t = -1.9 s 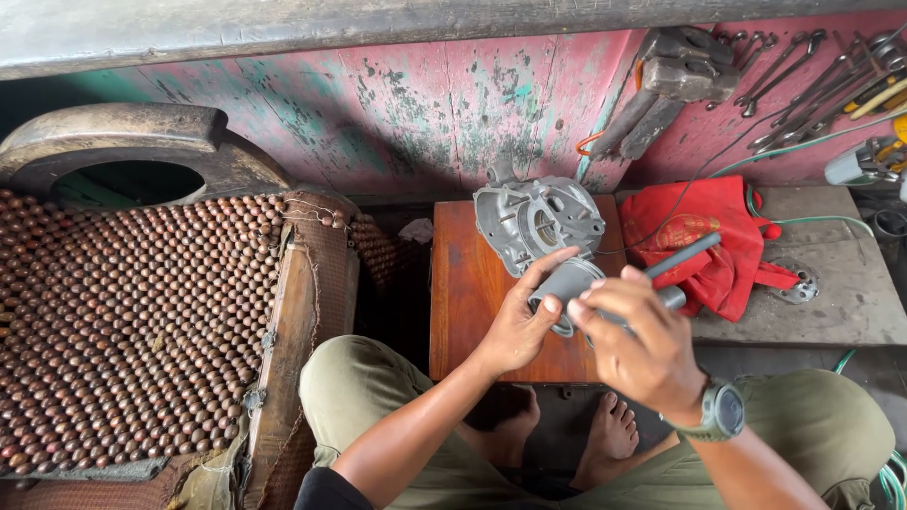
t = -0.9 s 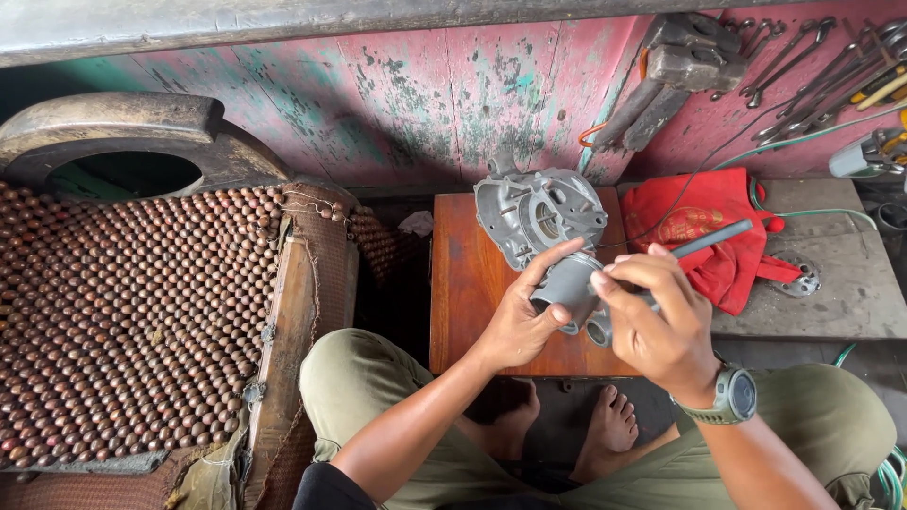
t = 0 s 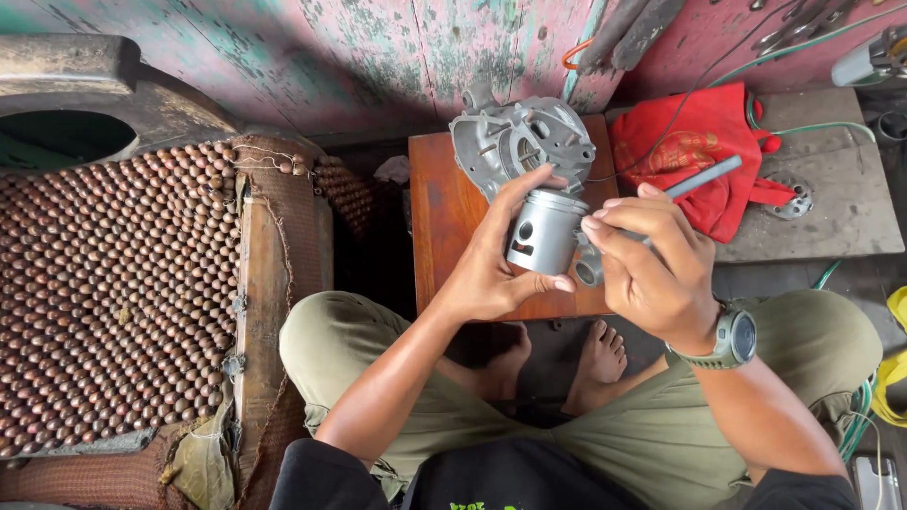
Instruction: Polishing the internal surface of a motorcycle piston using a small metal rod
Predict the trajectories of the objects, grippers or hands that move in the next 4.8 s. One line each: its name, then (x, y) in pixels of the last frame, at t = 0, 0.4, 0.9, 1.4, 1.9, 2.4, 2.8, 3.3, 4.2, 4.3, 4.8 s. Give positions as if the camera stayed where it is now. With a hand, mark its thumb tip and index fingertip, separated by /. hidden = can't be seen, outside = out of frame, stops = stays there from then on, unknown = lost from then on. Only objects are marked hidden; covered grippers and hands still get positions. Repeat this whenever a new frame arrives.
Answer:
thin gray metal rod: (673, 191) (659, 211) (666, 203) (645, 220) (661, 202) (641, 215) (645, 215) (662, 201) (590, 208) (587, 216) (594, 212)
left hand: (577, 288)/(548, 166) (578, 286)/(552, 175) (580, 292)/(557, 175) (571, 273)/(546, 171) (581, 287)/(561, 187) (572, 267)/(542, 177) (577, 274)/(553, 183) (588, 282)/(553, 169) (573, 256)/(551, 172) (573, 257)/(547, 170) (572, 269)/(554, 171)
right hand: (601, 225)/(588, 225) (588, 246)/(571, 245) (605, 227)/(589, 226) (579, 256)/(567, 256) (601, 230)/(591, 227) (575, 252)/(570, 246) (571, 254)/(571, 248) (599, 231)/(589, 225) (602, 220)/(600, 194) (601, 226)/(594, 200) (606, 226)/(616, 209)

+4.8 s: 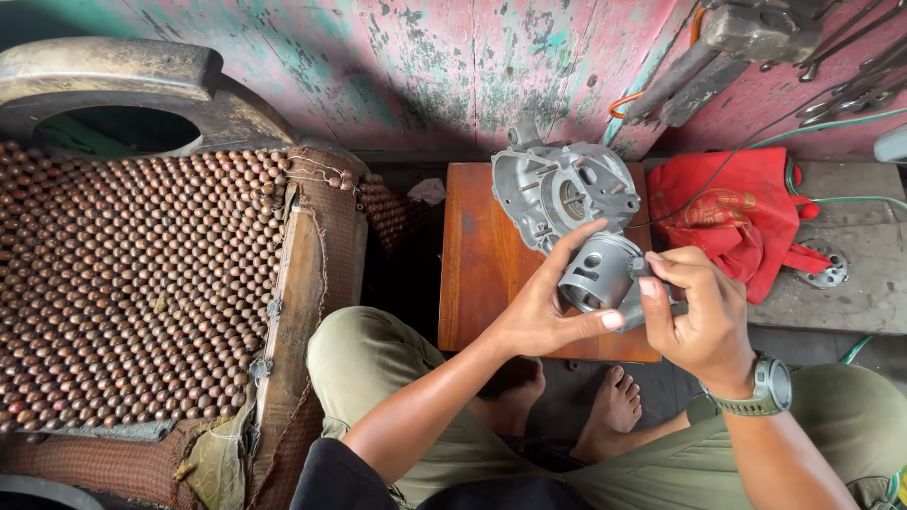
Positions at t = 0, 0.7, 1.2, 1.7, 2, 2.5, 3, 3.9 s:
thin gray metal rod: (639, 265) (608, 280) (655, 281) (708, 283) (701, 257) (705, 256) (701, 264) (707, 252)
left hand: (618, 322)/(605, 222) (588, 278)/(595, 214) (586, 266)/(601, 212) (577, 258)/(596, 213) (572, 257)/(593, 216) (576, 253)/(602, 218) (575, 257)/(605, 226) (570, 252)/(603, 228)
right hand: (650, 281)/(661, 265) (619, 291)/(618, 274) (636, 275)/(630, 259) (633, 279)/(624, 266) (639, 268)/(626, 258) (622, 283)/(605, 282) (625, 286)/(605, 283) (626, 280)/(603, 273)

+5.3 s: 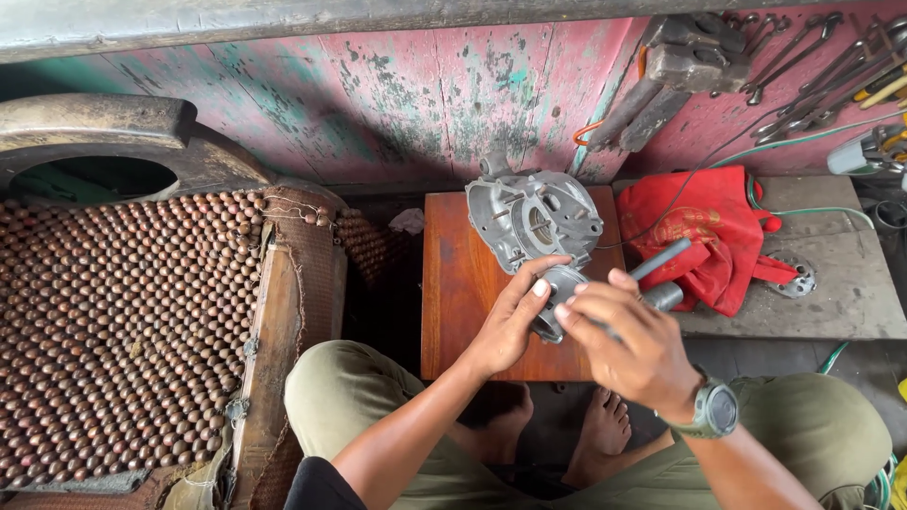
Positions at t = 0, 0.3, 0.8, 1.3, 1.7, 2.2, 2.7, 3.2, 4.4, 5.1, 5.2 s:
thin gray metal rod: (636, 273) (632, 279) (654, 269) (654, 269) (653, 269) (661, 263) (647, 271) (648, 273) (655, 271) (657, 272) (672, 267)
left hand: (542, 285)/(566, 262) (542, 285)/(565, 260) (545, 287)/(565, 263) (549, 288)/(568, 265) (549, 292)/(568, 256) (571, 327)/(560, 245) (582, 342)/(561, 245) (586, 342)/(567, 248) (586, 347)/(571, 252) (591, 353)/(575, 251) (591, 353)/(576, 253)
right hand: (577, 316)/(560, 314) (576, 318)/(555, 317) (589, 304)/(565, 302) (590, 308)/(566, 305) (591, 304)/(570, 303) (608, 291)/(591, 283) (597, 302)/(578, 296) (590, 311)/(570, 309) (595, 308)/(573, 306) (598, 307)/(575, 309) (612, 292)/(589, 291)

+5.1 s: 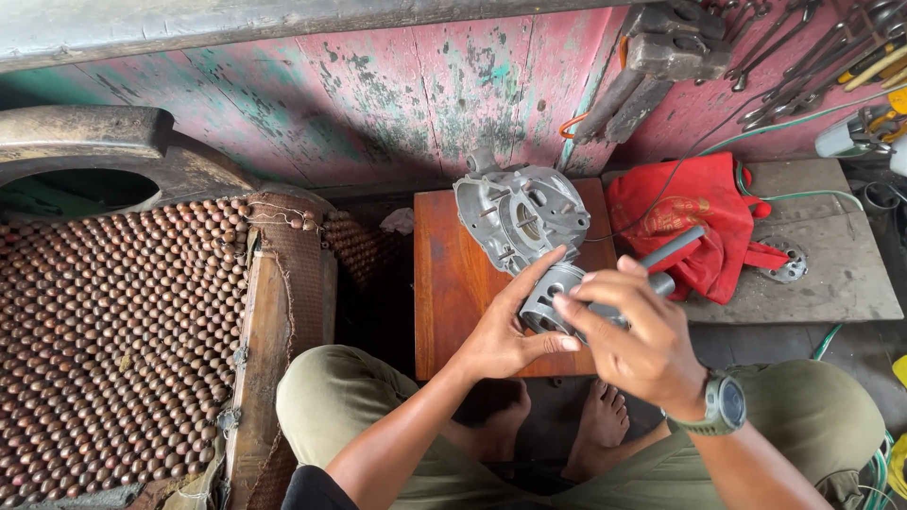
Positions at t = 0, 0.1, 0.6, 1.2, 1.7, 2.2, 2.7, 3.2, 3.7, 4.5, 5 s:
right hand: (584, 301)/(561, 304) (598, 285)/(574, 285) (582, 306)/(556, 307) (592, 300)/(561, 293) (578, 310)/(555, 305) (589, 304)/(560, 298) (595, 288)/(574, 290) (597, 292)/(579, 288) (587, 303)/(571, 305) (576, 310)/(562, 316) (577, 316)/(565, 319)

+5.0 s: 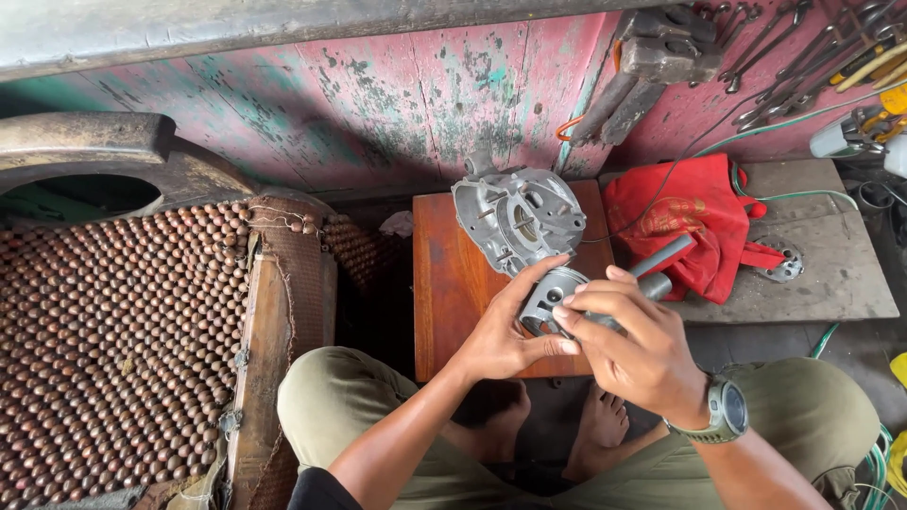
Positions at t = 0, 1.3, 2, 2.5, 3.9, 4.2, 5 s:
left hand: (579, 354)/(566, 258) (582, 349)/(564, 252) (576, 339)/(565, 254) (573, 331)/(560, 254) (559, 329)/(547, 247) stops
right hand: (573, 315)/(561, 319) (582, 300)/(570, 303) (592, 309)/(569, 304) (592, 308)/(565, 300) (590, 298)/(570, 296) (585, 301)/(567, 300) (580, 298)/(564, 303)

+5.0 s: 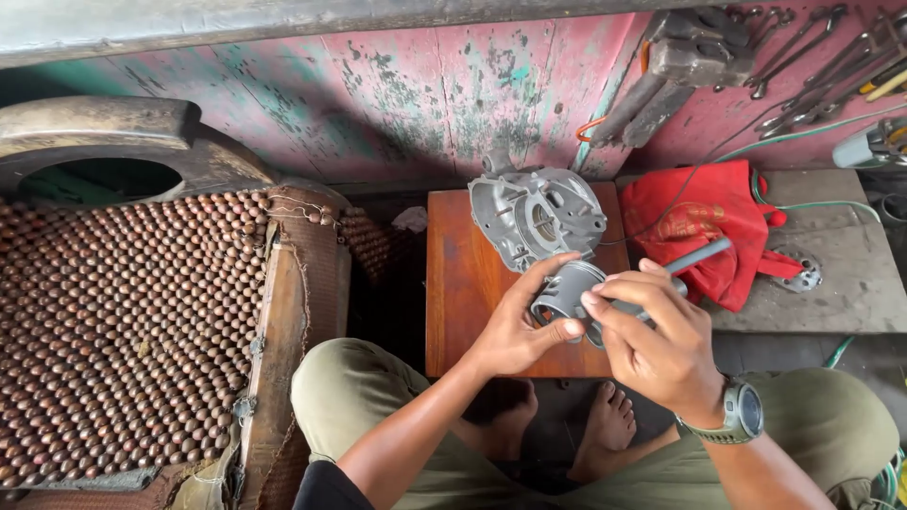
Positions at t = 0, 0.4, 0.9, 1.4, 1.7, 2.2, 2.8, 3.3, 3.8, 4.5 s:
thin gray metal rod: (665, 269) (684, 263) (687, 263) (683, 263) (685, 264) (684, 265) (691, 262) (688, 262) (684, 263) (667, 276)
left hand: (585, 326)/(574, 248) (586, 329)/(581, 252) (589, 331)/(584, 253) (580, 320)/(574, 251) stops
right hand: (603, 299)/(587, 303) (617, 287)/(604, 290) (621, 287)/(607, 290) (617, 289)/(599, 286) (627, 286)/(606, 282) (617, 290)/(597, 288) (622, 286)/(604, 280) (635, 287)/(607, 281) (630, 284)/(605, 280) (603, 306)/(588, 307)

